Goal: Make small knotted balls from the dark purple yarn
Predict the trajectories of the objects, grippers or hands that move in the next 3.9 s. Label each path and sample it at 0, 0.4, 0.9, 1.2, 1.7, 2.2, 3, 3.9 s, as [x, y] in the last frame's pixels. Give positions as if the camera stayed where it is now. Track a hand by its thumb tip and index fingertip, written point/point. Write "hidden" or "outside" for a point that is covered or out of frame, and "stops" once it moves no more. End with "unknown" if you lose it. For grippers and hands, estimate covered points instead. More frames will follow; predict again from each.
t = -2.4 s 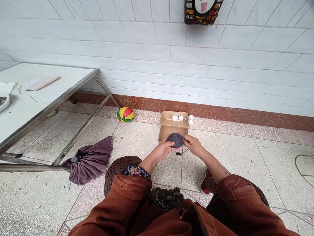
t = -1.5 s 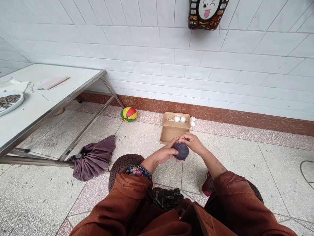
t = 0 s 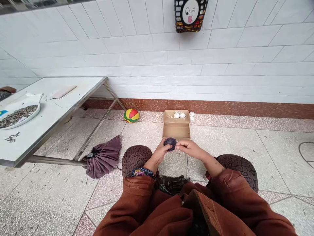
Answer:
dark purple yarn ball: [170, 144] [176, 147] [170, 143] [178, 155] [166, 145] [172, 152] [166, 151] [166, 149]
left hand: [172, 146]/[171, 138] [174, 149]/[175, 135] [171, 146]/[170, 137] [178, 161]/[178, 140] [167, 145]/[167, 139] [170, 156]/[174, 145] [162, 154]/[169, 145] [168, 151]/[167, 143]
right hand: [176, 147]/[175, 150] [174, 138]/[175, 142] [178, 156]/[177, 158] [176, 143]/[176, 145] [173, 160]/[172, 162] [179, 145]/[178, 148] [177, 150]/[177, 154] [176, 166]/[176, 169]

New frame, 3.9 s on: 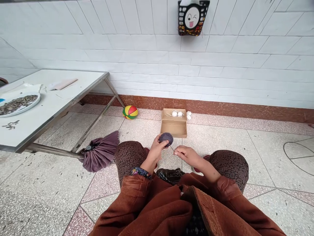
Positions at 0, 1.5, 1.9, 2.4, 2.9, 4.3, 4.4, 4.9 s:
dark purple yarn ball: [166, 139] [164, 134] [172, 143] [168, 135] [167, 139] [177, 145] [175, 143] [172, 143]
left hand: [168, 141]/[166, 134] [160, 135]/[164, 129] [174, 148]/[173, 132] [165, 137]/[167, 129] [170, 142]/[166, 133] [175, 149]/[178, 138] [173, 146]/[175, 137] [174, 145]/[170, 139]
right hand: [174, 153]/[174, 157] [179, 144]/[179, 148] [178, 138]/[178, 141] [179, 148]/[180, 151] [177, 149]/[174, 151] [181, 142]/[179, 145] [180, 144]/[179, 147] [178, 150]/[177, 153]

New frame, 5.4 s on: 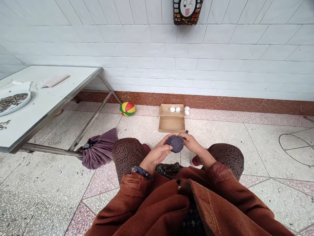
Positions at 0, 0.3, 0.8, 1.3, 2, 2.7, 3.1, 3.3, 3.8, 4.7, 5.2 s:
dark purple yarn ball: [175, 144] [168, 137] [177, 150] [164, 136] [164, 137] [172, 130] [169, 127] [162, 129] [171, 140] [170, 142] [171, 139]
left hand: [173, 148]/[176, 135] [168, 138]/[167, 133] [174, 151]/[178, 136] [166, 137]/[163, 130] [158, 138]/[166, 127] [168, 129]/[173, 127] [167, 128]/[167, 124] [165, 132]/[161, 124] [166, 139]/[174, 131] stops
right hand: [177, 137]/[177, 142] [176, 145]/[176, 148] [178, 138]/[176, 140] [174, 149]/[175, 152] [179, 140]/[178, 141] [174, 140]/[173, 133] [172, 142]/[170, 143] [172, 142]/[170, 143] [176, 138]/[174, 140] [181, 138]/[177, 137] [176, 141]/[173, 132]

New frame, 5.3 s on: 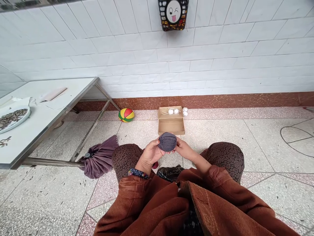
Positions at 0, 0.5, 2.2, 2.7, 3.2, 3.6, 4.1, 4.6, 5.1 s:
dark purple yarn ball: [167, 142] [165, 141] [153, 141] [116, 131] [142, 130] [163, 134] [167, 140] [156, 138] [149, 134]
left hand: [161, 141]/[169, 136] [168, 143]/[163, 132] [143, 140]/[155, 133] [106, 136]/[115, 129] [135, 130]/[139, 128] [158, 132]/[163, 131] [164, 142]/[166, 127] [160, 142]/[158, 131] [154, 137]/[150, 127]
right hand: [170, 145]/[168, 143] [173, 142]/[172, 144] [180, 138]/[179, 140] unknown

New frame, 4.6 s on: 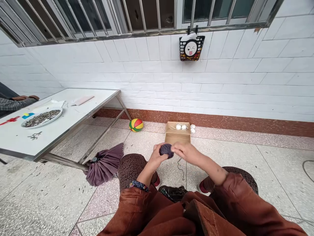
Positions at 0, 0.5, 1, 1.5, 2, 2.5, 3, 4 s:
dark purple yarn ball: [166, 151] [161, 146] [166, 144] [161, 137] [171, 139] [181, 134] [179, 137] [169, 140]
left hand: [168, 156]/[168, 145] [163, 150]/[161, 140] [162, 148]/[166, 136] [162, 139]/[160, 130] [173, 145]/[168, 131] [170, 140]/[171, 142] [175, 134]/[176, 136] [163, 133]/[165, 133]
right hand: [172, 151]/[171, 153] [170, 167]/[171, 171] [169, 145]/[169, 148] unknown

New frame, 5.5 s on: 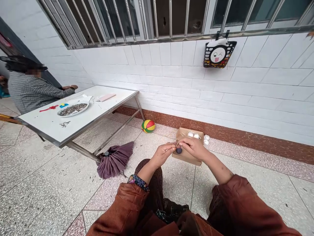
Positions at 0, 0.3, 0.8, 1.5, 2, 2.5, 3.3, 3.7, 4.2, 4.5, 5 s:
left hand: [177, 149]/[180, 149] [178, 146]/[181, 146] [171, 132]/[173, 131] [176, 141]/[179, 141] [177, 142]/[181, 140] [171, 137]/[174, 136] [177, 142]/[181, 139] [170, 136]/[171, 130] [183, 149]/[188, 145] [180, 144]/[185, 139] [173, 137]/[173, 130]
right hand: [180, 144]/[177, 147] [182, 139]/[180, 142] [181, 146]/[178, 148] [181, 142]/[178, 145] [182, 141]/[180, 145] [179, 151]/[177, 154] [183, 143]/[181, 147] unknown

